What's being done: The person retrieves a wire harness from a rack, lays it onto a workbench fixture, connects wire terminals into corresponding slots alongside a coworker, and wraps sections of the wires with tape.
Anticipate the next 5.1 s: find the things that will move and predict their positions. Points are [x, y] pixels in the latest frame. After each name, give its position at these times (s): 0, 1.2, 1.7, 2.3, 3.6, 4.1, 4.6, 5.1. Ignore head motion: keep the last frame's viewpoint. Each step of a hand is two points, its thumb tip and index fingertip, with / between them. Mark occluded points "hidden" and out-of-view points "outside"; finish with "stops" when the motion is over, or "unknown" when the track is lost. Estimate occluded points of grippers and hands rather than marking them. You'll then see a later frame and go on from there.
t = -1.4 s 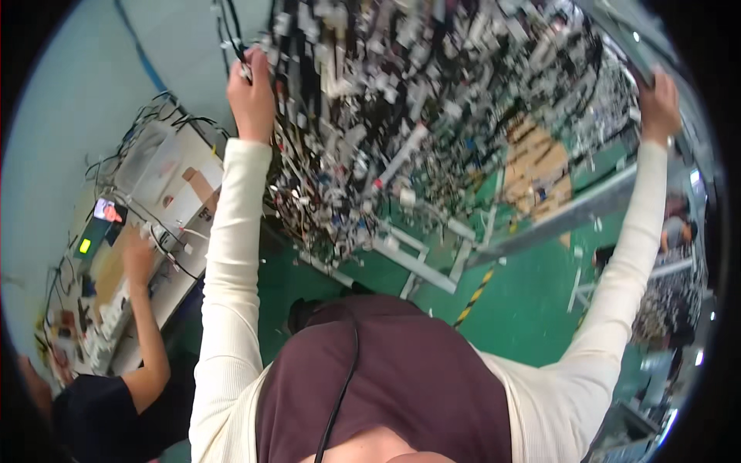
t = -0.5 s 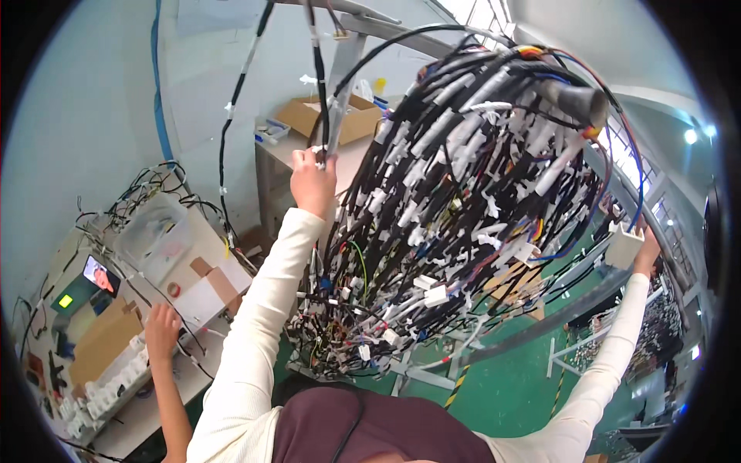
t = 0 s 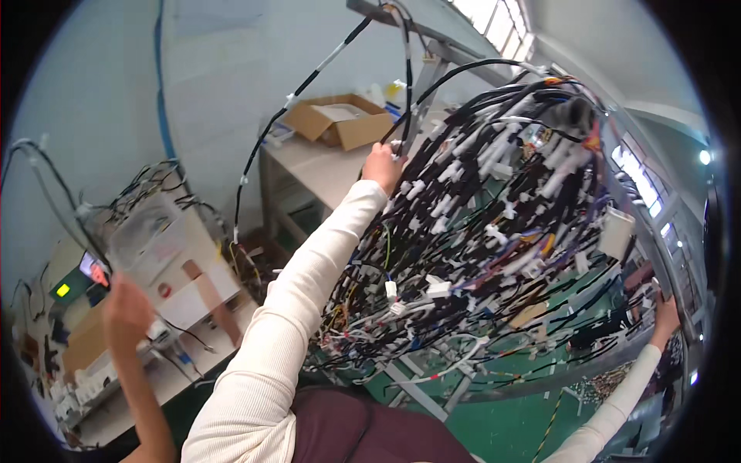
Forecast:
metal rack loaded with wire harnesses: [486, 226] hidden [65, 311] stops
black branched wire harness with white tape and connectors: [93, 243] [93, 243] [93, 243] [93, 243] [60, 310] [77, 366] [80, 379] [74, 409]
left hand: [405, 162]/[392, 154] [230, 190]/[219, 196] [280, 240]/[257, 212] [113, 351]/[113, 349] [42, 312]/[34, 308] [104, 381]/[131, 382] [99, 411]/[130, 407] [100, 427]/[115, 418]

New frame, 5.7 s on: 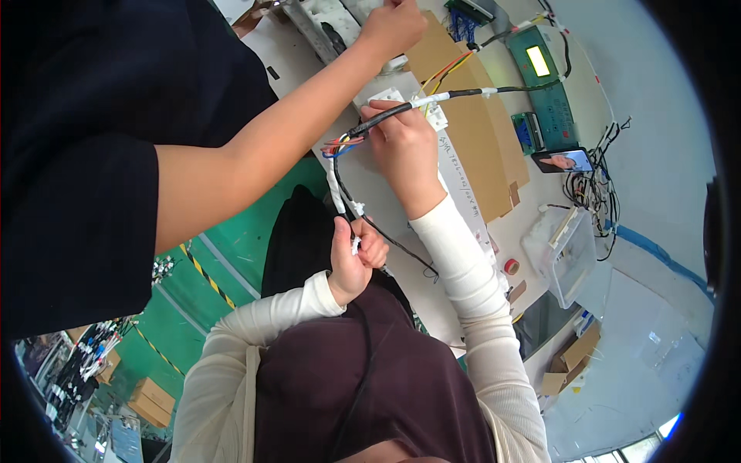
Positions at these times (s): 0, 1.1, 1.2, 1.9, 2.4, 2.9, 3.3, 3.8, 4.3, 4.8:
black branched wire harness with white tape and connectors: [337, 153] [406, 121] [414, 123] [352, 128] [343, 141] [351, 163] [350, 168] [355, 155] [369, 143] [367, 142]
left hand: [331, 215]/[360, 249] [392, 121]/[393, 175] [395, 127]/[396, 178] [401, 218]/[398, 210] [439, 218]/[463, 203] [382, 185]/[382, 170] [376, 199]/[381, 186] [369, 138]/[373, 124] [395, 112]/[397, 119] [380, 133]/[378, 132]
right hand: [376, 126]/[368, 113] [492, 289]/[500, 271] [502, 304]/[509, 288] [530, 279]/[525, 269] [459, 209]/[461, 196] [415, 170]/[415, 153] [388, 170]/[388, 158] [407, 143]/[427, 123] [409, 136]/[404, 113] [420, 141]/[421, 126]

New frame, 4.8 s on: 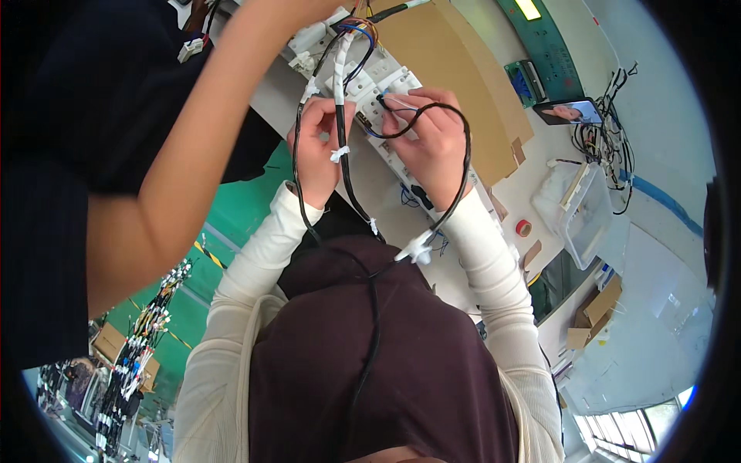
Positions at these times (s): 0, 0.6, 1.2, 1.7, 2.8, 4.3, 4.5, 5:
black branched wire harness with white tape and connectors: [340, 122] [333, 124] [344, 118] [337, 156] [461, 152] [367, 131] [390, 138] [411, 166]
left hand: [351, 110]/[348, 110] [366, 243]/[377, 226] [383, 237]/[384, 235] [389, 248]/[390, 248] [422, 235]/[422, 229] [304, 203]/[307, 208] [322, 137]/[334, 157] [314, 140]/[364, 135]
right hand: [396, 112]/[392, 96] [404, 101]/[415, 95] [390, 97]/[398, 94] [396, 91]/[425, 76] [492, 256]/[469, 233] [456, 176]/[464, 156] [562, 242]/[564, 228] [402, 217]/[411, 213]

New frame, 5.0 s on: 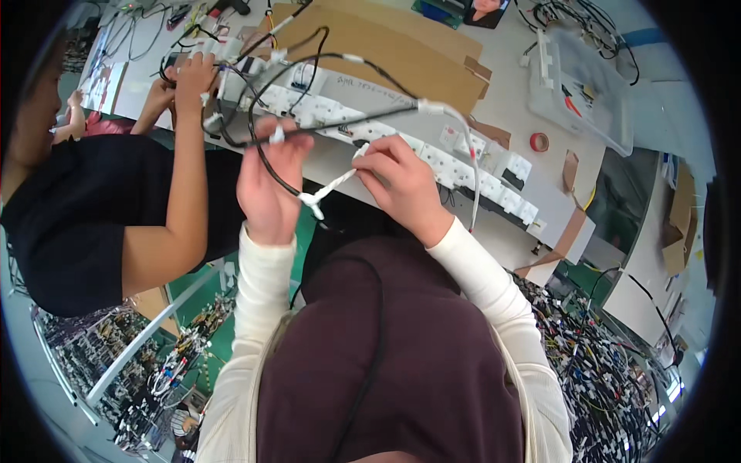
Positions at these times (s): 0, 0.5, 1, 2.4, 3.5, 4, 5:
black branched wire harness with white tape and connectors: [330, 125] [300, 125] [322, 139] [341, 163] [352, 107] [362, 111] [356, 145]
left hand: [242, 142]/[275, 121] [327, 184]/[307, 174] [314, 148]/[306, 137] [303, 128]/[309, 136] [427, 206]/[434, 209] [432, 248]/[432, 232] [392, 198]/[406, 192]
right hand: [360, 174]/[359, 165] [332, 167]/[320, 158] [326, 143]/[326, 137] [329, 141]/[330, 118] [458, 228]/[448, 201] [437, 234]/[433, 205] [426, 185]/[422, 178]

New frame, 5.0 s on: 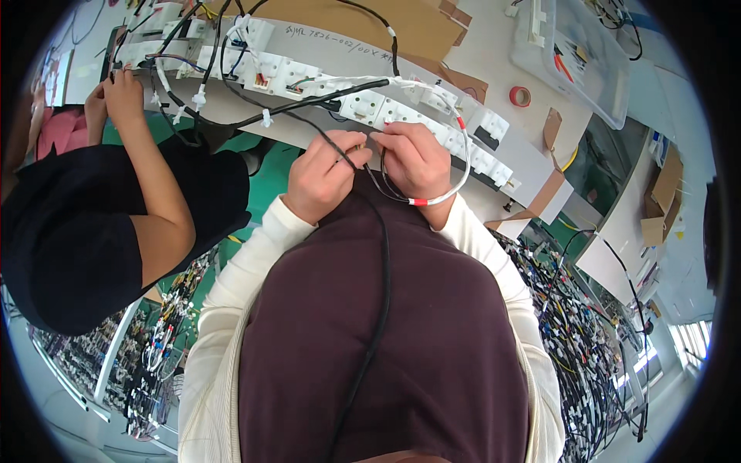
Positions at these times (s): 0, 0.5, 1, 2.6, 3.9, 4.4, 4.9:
black branched wire harness with white tape and connectors: [307, 102] [305, 116] [301, 94] [304, 73] [354, 87] [369, 90] [363, 86]
left hand: [350, 156]/[364, 150] [343, 140]/[363, 131] [343, 128]/[358, 123] [355, 107]/[348, 95] [470, 148]/[474, 142] [480, 155]/[481, 150] [434, 124]/[448, 112]
right hand: [387, 139]/[382, 133] [402, 145]/[402, 136] [396, 150]/[391, 139] [392, 131]/[413, 87] [475, 192]/[469, 192] [492, 163]/[488, 149] [456, 144]/[463, 136]

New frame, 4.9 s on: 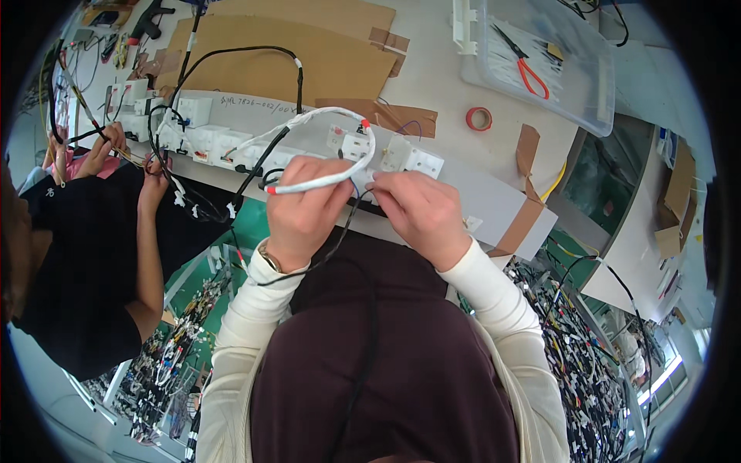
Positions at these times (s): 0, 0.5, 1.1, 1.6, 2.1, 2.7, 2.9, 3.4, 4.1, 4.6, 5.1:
black branched wire harness with white tape and connectors: [264, 156] [269, 147] [266, 144] [274, 139] [263, 146] [262, 148] [251, 159] [266, 156] [255, 160] stops
left hand: [346, 177]/[349, 165] [340, 153]/[354, 141] [327, 163]/[350, 145] [335, 165]/[360, 148] [327, 166]/[362, 141] [360, 153]/[359, 145] [362, 151]/[362, 145] [373, 157]/[371, 152] [364, 140]/[360, 136] [357, 140]/[358, 132] [352, 140]/[351, 136]
right hand: [379, 193]/[378, 185] [362, 180]/[366, 177] [352, 168]/[374, 155] [357, 169]/[374, 168] [359, 166]/[364, 166] [413, 211]/[433, 219] [412, 244]/[426, 253] [382, 239]/[400, 248] [386, 258]/[405, 269] outside outside

